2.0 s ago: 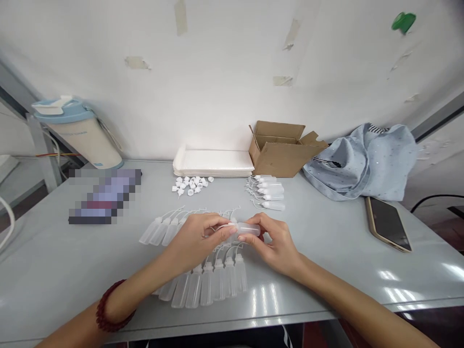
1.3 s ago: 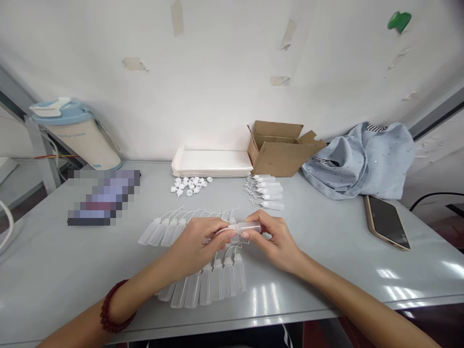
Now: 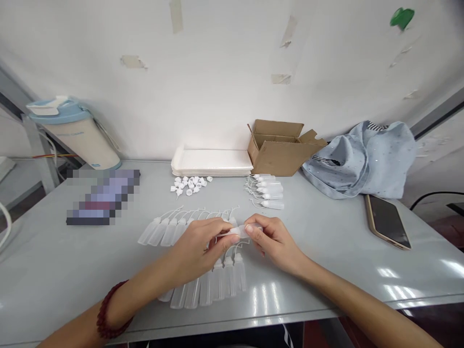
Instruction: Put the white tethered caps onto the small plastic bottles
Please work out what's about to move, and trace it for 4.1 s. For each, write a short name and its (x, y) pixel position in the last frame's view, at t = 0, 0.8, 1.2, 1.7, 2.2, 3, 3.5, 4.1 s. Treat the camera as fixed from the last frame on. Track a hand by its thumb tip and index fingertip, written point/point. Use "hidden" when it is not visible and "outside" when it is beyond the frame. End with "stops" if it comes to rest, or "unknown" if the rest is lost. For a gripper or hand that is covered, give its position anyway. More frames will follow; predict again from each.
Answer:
small translucent plastic bottle: (245, 230) (242, 232) (262, 197) (275, 182) (270, 179) stops
small translucent plastic bottle: (240, 274) (240, 274) (240, 274) (240, 274) (240, 274) (240, 274) (241, 273) (254, 254)
white nozzle cap: hidden hidden hidden hidden hidden hidden (190, 195) (203, 203)
left hand: (236, 234)/(230, 246) (236, 240)/(230, 241) (184, 194)/(187, 190) (183, 193)/(185, 191) (183, 194)/(186, 192) (184, 195)/(185, 197) (191, 196)/(195, 197) (207, 205)/(204, 200)
right hand: (244, 225)/(246, 240) (240, 223)/(254, 240) (265, 195)/(260, 202) (281, 184)/(277, 179) (280, 181)/(272, 174) (250, 238)/(266, 250) (239, 268)/(266, 273) (254, 251)/(271, 257)

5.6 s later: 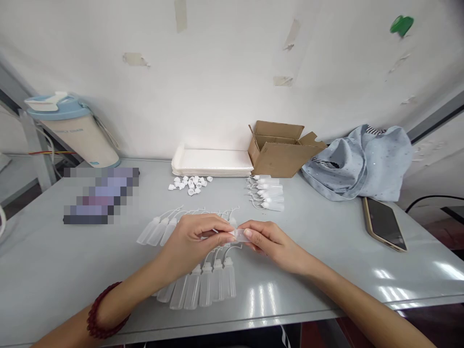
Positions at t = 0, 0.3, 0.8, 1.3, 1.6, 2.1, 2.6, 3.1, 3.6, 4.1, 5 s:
small translucent plastic bottle: (244, 236) (243, 232) (244, 234) (244, 233) (245, 234) (245, 237) (244, 227) (243, 232) (241, 233) (242, 236) (277, 193)
white nozzle cap: (232, 233) (231, 228) (232, 230) (232, 231) (231, 233) (231, 236) hidden hidden hidden hidden (264, 191)
left hand: (234, 236)/(237, 239) (236, 233)/(229, 236) (233, 226)/(232, 236) (229, 233)/(237, 235) (236, 230)/(230, 250) (234, 240)/(239, 238) (232, 223)/(225, 248) (231, 240)/(231, 244) (231, 231)/(214, 252) (233, 241)/(230, 249) (191, 195)/(197, 192)
right hand: (243, 230)/(244, 248) (246, 225)/(250, 246) (245, 224)/(253, 245) (245, 222)/(247, 242) (247, 223)/(256, 245) (244, 223)/(254, 248) (244, 231)/(239, 230) (245, 222)/(251, 241) (245, 227)/(242, 238) (245, 224)/(251, 243) (278, 194)/(277, 192)

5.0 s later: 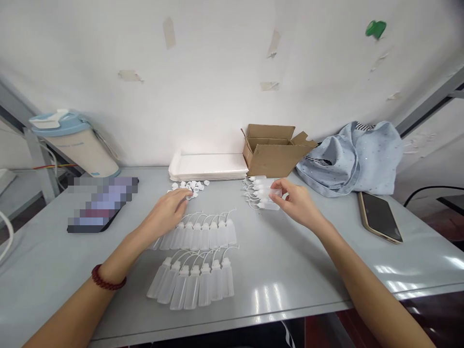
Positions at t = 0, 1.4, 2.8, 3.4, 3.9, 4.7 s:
small translucent plastic bottle: (227, 278) (227, 278) (243, 260) (240, 258) (240, 260) (241, 241)
white nozzle cap: hidden (189, 198) (203, 206) (225, 236) (228, 244) (228, 235)
left hand: (188, 199)/(194, 196) (191, 200)/(193, 199) (208, 205)/(205, 207) (232, 242)/(229, 237) (227, 246)/(239, 244) (230, 238)/(234, 238)
right hand: (272, 194)/(272, 191) (257, 215)/(258, 219) (242, 254)/(259, 264) (236, 257)/(249, 263) (235, 253)/(241, 265) (237, 226)/(234, 250)

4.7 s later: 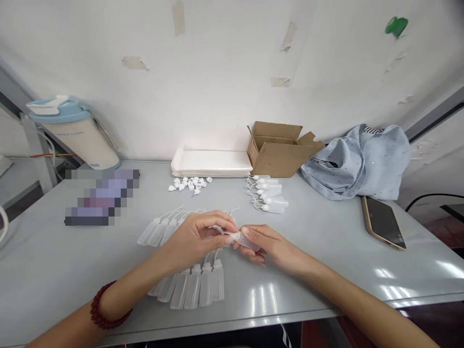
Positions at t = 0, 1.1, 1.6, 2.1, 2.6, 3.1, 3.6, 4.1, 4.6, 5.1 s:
small translucent plastic bottle: (246, 242) (242, 236) (238, 233) (242, 237) (242, 238) (246, 243) (244, 240) (244, 240) (273, 197) (273, 193)
white nozzle cap: (233, 235) hidden (226, 230) (230, 236) hidden hidden hidden hidden (261, 193) (263, 195)
left hand: (235, 238)/(239, 238) (234, 234)/(234, 241) (235, 234)/(234, 229) (234, 240)/(236, 243) (233, 233)/(219, 256) (236, 250)/(235, 255) (236, 241)/(228, 255) (235, 246)/(230, 252) (201, 194)/(200, 206) (204, 199)/(202, 200)
right hand: (242, 225)/(238, 250) (233, 241)/(236, 243) (241, 230)/(246, 248) (244, 229)/(258, 249) (243, 236)/(238, 246) (243, 230)/(254, 255) (244, 232)/(261, 252) (242, 227)/(249, 252) (278, 184)/(282, 204) (278, 186)/(273, 181)

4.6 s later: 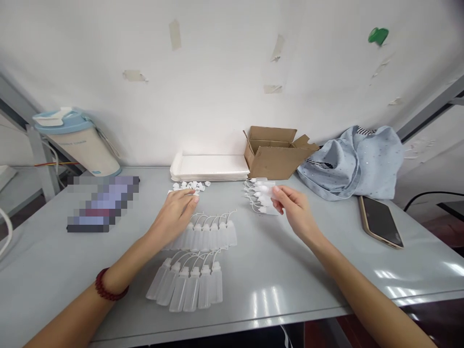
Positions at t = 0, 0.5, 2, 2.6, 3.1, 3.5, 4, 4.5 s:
small translucent plastic bottle: (231, 233) (231, 233) (228, 231) (238, 227) (239, 228) (240, 224) (231, 232) (232, 232)
white nozzle cap: hidden hidden hidden (199, 206) (205, 209) (213, 217) (223, 226) (225, 232)
left hand: (199, 198)/(199, 210) (202, 203)/(201, 203) (205, 207)/(205, 210) (194, 207)/(205, 208) (207, 211)/(210, 206) (213, 220)/(214, 217) (223, 228)/(227, 225) (226, 232)/(229, 238)
right hand: (273, 186)/(278, 205) (274, 188)/(269, 184) (237, 233)/(229, 233) (234, 236)/(236, 238) (239, 230)/(248, 232) (240, 225)/(250, 233) (237, 230)/(240, 246) (238, 224)/(252, 241)

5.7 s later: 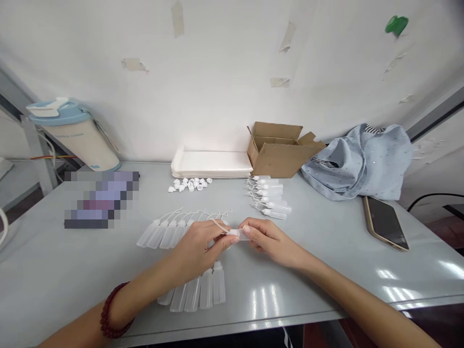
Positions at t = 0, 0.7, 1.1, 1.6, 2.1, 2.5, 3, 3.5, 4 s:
small translucent plastic bottle: (242, 235) (245, 234) (243, 235) (242, 237) (247, 236) (247, 236) (244, 237) (243, 238) (252, 207)
white nozzle cap: (230, 233) (231, 235) (231, 234) (230, 238) (231, 238) hidden hidden hidden (241, 207)
left hand: (236, 235)/(229, 249) (234, 237)/(225, 253) (234, 238)/(227, 250) (236, 239)/(227, 254) (234, 242)/(230, 251) (234, 236)/(224, 255) (233, 233)/(222, 259) (234, 244)/(223, 255) (209, 207)/(210, 203)
right hand: (242, 227)/(248, 244) (237, 235)/(238, 237) (240, 231)/(242, 245) (239, 236)/(238, 246) (243, 234)/(240, 246) (244, 233)/(239, 242) (245, 239)/(235, 238) (243, 228)/(248, 247) (257, 207)/(252, 209)

